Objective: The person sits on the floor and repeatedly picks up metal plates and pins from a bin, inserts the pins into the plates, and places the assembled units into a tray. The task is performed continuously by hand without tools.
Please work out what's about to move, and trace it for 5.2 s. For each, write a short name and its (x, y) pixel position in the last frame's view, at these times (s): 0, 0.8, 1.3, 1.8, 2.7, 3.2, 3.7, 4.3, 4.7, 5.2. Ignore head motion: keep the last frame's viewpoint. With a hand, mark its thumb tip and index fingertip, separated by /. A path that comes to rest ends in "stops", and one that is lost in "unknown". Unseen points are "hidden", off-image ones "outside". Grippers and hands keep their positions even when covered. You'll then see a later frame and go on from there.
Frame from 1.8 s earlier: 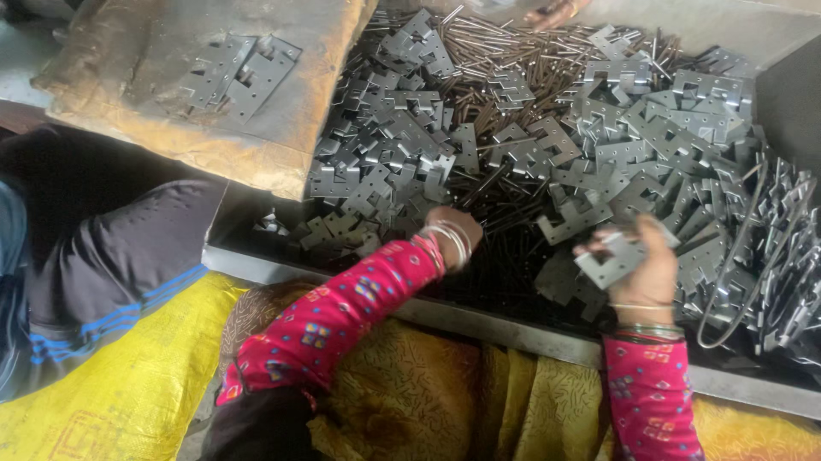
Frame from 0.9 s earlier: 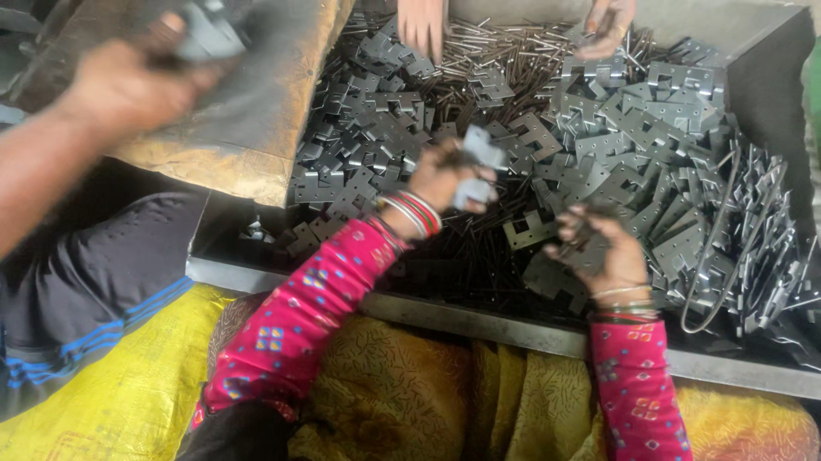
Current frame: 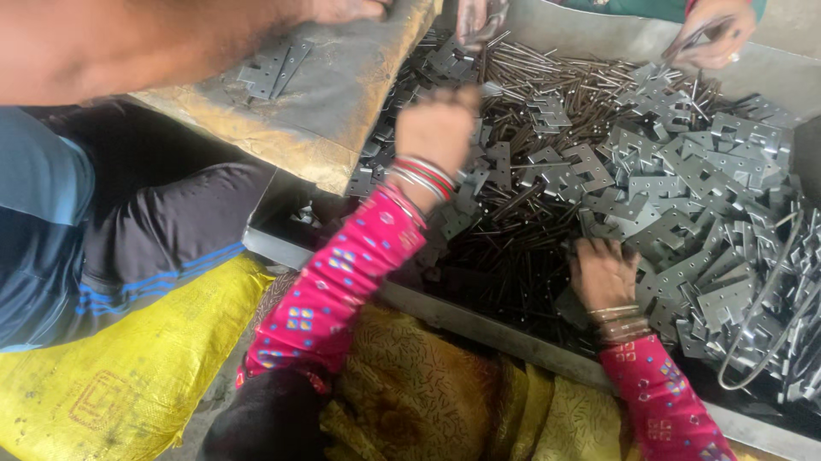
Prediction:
notched metal hinge plate: (480, 93) (332, 68) (332, 68) hidden hidden hidden hidden hidden hidden hidden
notched metal hinge plate: (475, 93) (319, 63) (319, 63) hidden hidden hidden hidden hidden hidden hidden
notched metal hinge plate: hidden (707, 250) (559, 233) (575, 232) (556, 183) (375, 21) (320, 41) (320, 41) hidden hidden
notched metal hinge plate: hidden hidden hidden (502, 152) (528, 186) (361, 34) (301, 64) hidden hidden hidden
notched metal hinge plate: hidden hidden hidden hidden hidden (644, 196) (681, 171) (548, 226) (637, 210) (577, 235)
notched metal hinge plate: hidden hidden hidden hidden hidden hidden hidden (460, 144) (485, 135) (526, 178)
left hand: (453, 114)/(459, 103) (467, 214)/(464, 206) (474, 213)/(469, 207) (500, 146)/(503, 147) (516, 208)/(520, 186) (353, 68)/(356, 44) (468, 170)/(458, 165) (466, 183)/(474, 160) (492, 147)/(485, 143) (536, 199)/(536, 188)
right hand: (573, 258)/(582, 249) (786, 247)/(706, 228) (566, 248)/(568, 239) (562, 249)/(569, 228) (609, 225)/(628, 203) (639, 202)/(646, 208) (681, 218)/(688, 200) (544, 244)/(554, 224) (613, 217)/(609, 210) (584, 214)/(568, 208)

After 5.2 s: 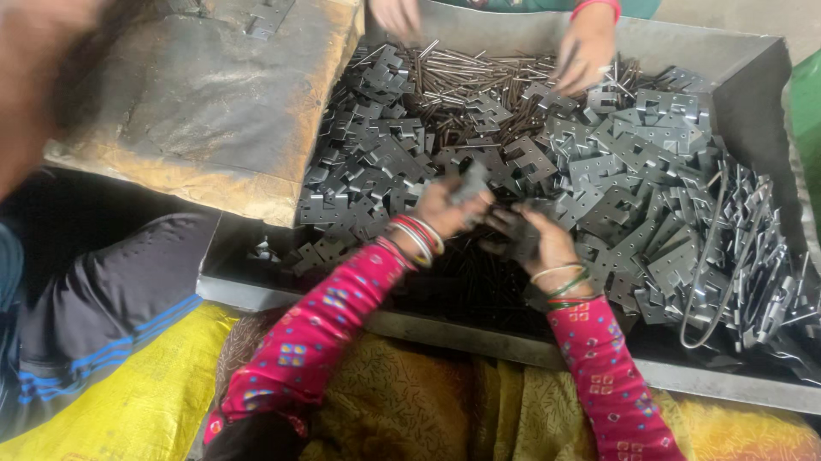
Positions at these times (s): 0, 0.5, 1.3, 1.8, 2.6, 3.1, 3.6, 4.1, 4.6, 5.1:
notched metal hinge plate: (520, 233) (453, 159) (232, 106) (232, 106) (232, 106) (232, 106) hidden hidden hidden hidden
notched metal hinge plate: (470, 183) (451, 159) (229, 109) (229, 109) (229, 109) hidden hidden hidden hidden hidden
notched metal hinge plate: hidden (597, 175) (635, 204) (496, 203) (558, 212) (479, 173) (247, 93) (242, 107) stops
notched metal hinge plate: hidden hidden hidden (424, 158) (447, 146) (468, 170) (237, 90) (218, 104) stops
notched metal hinge plate: hidden hidden hidden hidden hidden hidden (582, 198) (591, 174) (488, 213) (579, 211)
notched metal hinge plate: hidden hidden hidden hidden hidden hidden hidden hidden (452, 184) (431, 127)
left hand: (482, 202)/(481, 191) (437, 180)/(435, 168) (417, 192)/(420, 178) (433, 183)/(433, 188) (447, 154)/(448, 135) (462, 192)/(459, 181) (251, 107)/(238, 76) (427, 203)/(429, 203) (440, 193)/(440, 187) (381, 91)/(429, 102)
right hand: (530, 208)/(516, 204) (571, 189)/(596, 182) (667, 177)/(631, 177) (493, 212)/(506, 196) (571, 176)/(560, 183) (521, 239)/(519, 215) (560, 198)/(573, 192) (603, 202)/(597, 187) (499, 222)/(496, 202) (587, 176)/(579, 177)

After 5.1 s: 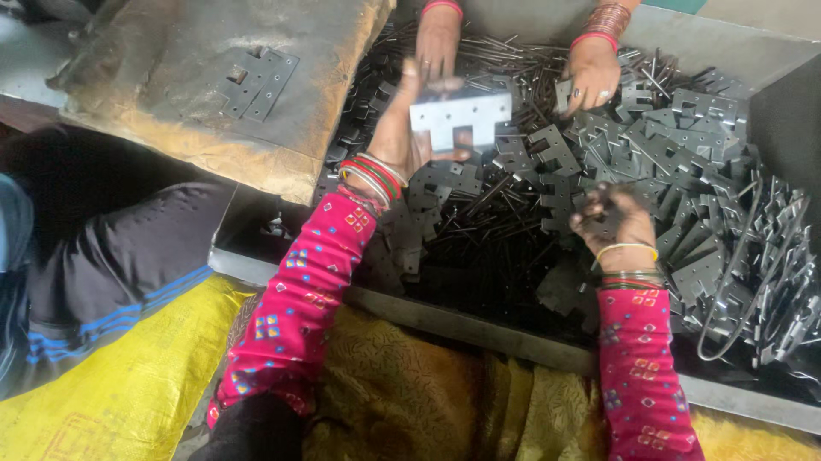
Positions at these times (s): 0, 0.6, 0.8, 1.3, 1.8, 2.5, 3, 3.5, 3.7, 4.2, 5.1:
notched metal hinge plate: (600, 218) (547, 220) (525, 198) (291, 41) (263, 82) hidden hidden hidden hidden hidden hidden
notched metal hinge plate: (462, 119) (504, 162) (517, 196) (287, 38) (248, 80) hidden hidden hidden hidden hidden hidden
notched metal hinge plate: hidden hidden hidden (557, 191) (582, 168) (498, 199) (565, 217) (455, 105) (302, 46) (259, 90) (259, 90)
notched metal hinge plate: hidden hidden hidden hidden hidden (474, 156) (502, 159) (450, 105) (298, 46) (244, 91) (244, 91)
notched metal hinge plate: hidden hidden hidden hidden hidden hidden hidden hidden (568, 206) (576, 202) (525, 219)
left hand: (416, 78)/(462, 93) (492, 179)/(491, 161) (509, 218)/(507, 191) (285, 77)/(281, 38) (425, 163)/(428, 144) (455, 165)/(456, 159) (493, 162)/(491, 149) (429, 141)/(431, 123) (298, 86)/(290, 51) (458, 179)/(458, 169) (458, 137)/(451, 113)
right hand: (614, 182)/(605, 183) (562, 194)/(536, 187) (550, 189)/(517, 187) (535, 207)/(562, 197) (599, 183)/(605, 165) (491, 206)/(500, 197) (565, 186)/(548, 182) (546, 213)/(563, 206) (549, 221)/(567, 213) (592, 191)/(589, 184) (524, 227)/(526, 216)

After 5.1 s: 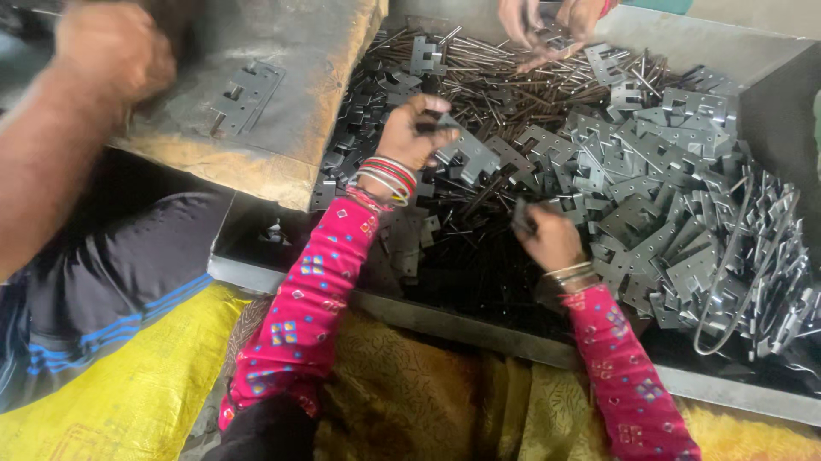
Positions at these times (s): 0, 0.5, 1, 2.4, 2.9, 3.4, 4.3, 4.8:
notched metal hinge plate: (523, 218) (543, 228) (506, 185) (259, 99) (259, 99) (259, 99) hidden hidden
notched metal hinge plate: (464, 147) (513, 202) (498, 182) (240, 95) (240, 95) (240, 95) hidden hidden
notched metal hinge plate: hidden hidden hidden (536, 212) (529, 217) (573, 231) (273, 80) (259, 101)
notched metal hinge plate: hidden hidden hidden hidden (445, 167) (466, 145) (265, 77) (242, 96)
notched metal hinge plate: hidden hidden hidden hidden hidden hidden (611, 220) (579, 210)
left hand: (454, 137)/(446, 114) (520, 220)/(509, 186) (481, 202)/(490, 177) (439, 191)/(440, 186) (452, 188)/(443, 173) (471, 156)/(465, 125) (251, 86)/(240, 62) (410, 180)/(407, 177)
right hand: (522, 226)/(524, 214) (552, 203)/(530, 201) (549, 227)/(548, 201) (530, 221)/(542, 212) (524, 236)/(529, 222) (573, 206)/(564, 195) (596, 230)/(619, 220) (617, 212)/(615, 209)

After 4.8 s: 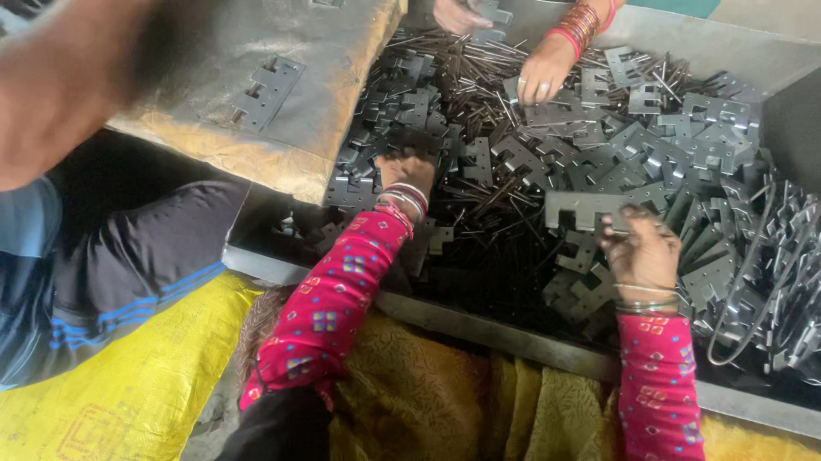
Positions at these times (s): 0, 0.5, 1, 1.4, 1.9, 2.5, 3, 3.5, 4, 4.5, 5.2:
notched metal hinge plate: (590, 211) (567, 211) (601, 197) (543, 220) (430, 82) (260, 89) (260, 89) (260, 89) (260, 89) (260, 89) hidden
notched metal hinge plate: hidden (430, 119) (459, 104) (533, 220) (425, 83) (245, 90) (245, 90) (245, 90) (245, 90) hidden hidden
notched metal hinge plate: hidden hidden hidden hidden (600, 194) (590, 210) (590, 237) (581, 206) (535, 224) (488, 147) (253, 92)
notched metal hinge plate: hidden hidden hidden hidden hidden hidden hidden (483, 147) (528, 224) (482, 147) (235, 88)
left hand: (419, 177)/(416, 175) (426, 142)/(425, 137) (431, 131)/(448, 98) (540, 237)/(523, 191) (411, 123)/(416, 88) (426, 146)/(423, 130) (437, 213)/(433, 206) (451, 145)/(459, 115) (535, 242)/(524, 196) (458, 167)/(468, 138) (395, 105)/(382, 89)
right hand: (630, 214)/(627, 210) (546, 218)/(542, 219) (583, 195)/(579, 192) (567, 197)/(535, 204) (575, 218)/(591, 208) (583, 212)/(589, 205) (593, 203)/(585, 209) (560, 210)/(561, 208) (543, 212)/(521, 212) (580, 215)/(611, 205) (634, 195)/(632, 184)

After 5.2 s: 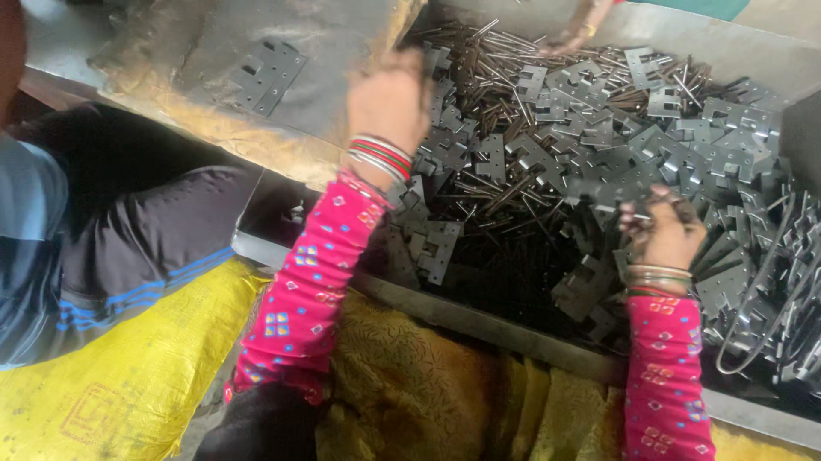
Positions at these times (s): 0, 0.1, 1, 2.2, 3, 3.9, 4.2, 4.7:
notched metal hinge plate: (638, 209) (660, 162) (524, 219) (397, 41) (285, 72) hidden hidden hidden
notched metal hinge plate: hidden hidden hidden (393, 42) (266, 68) hidden hidden hidden
notched metal hinge plate: hidden hidden hidden (607, 195) (667, 220) (618, 182) (588, 214) (526, 162)
notched metal hinge plate: hidden hidden hidden hidden hidden (501, 151) (496, 133) (519, 157)
thin metal pin: hidden hidden hidden hidden hidden (555, 198) (580, 207) hidden
left hand: (417, 97)/(405, 81) (459, 164)/(448, 153) (465, 225)/(473, 210) (368, 78)/(379, 50) (460, 222)/(457, 214) (484, 145)/(485, 145) (496, 130)/(500, 125) (504, 179)/(509, 156)
right hand: (655, 200)/(654, 189) (683, 205)/(681, 185) (514, 227)/(524, 218) (585, 208)/(605, 192) (718, 193)/(670, 183) (592, 185)/(588, 182) (600, 188)/(586, 181) (583, 193)/(602, 189)

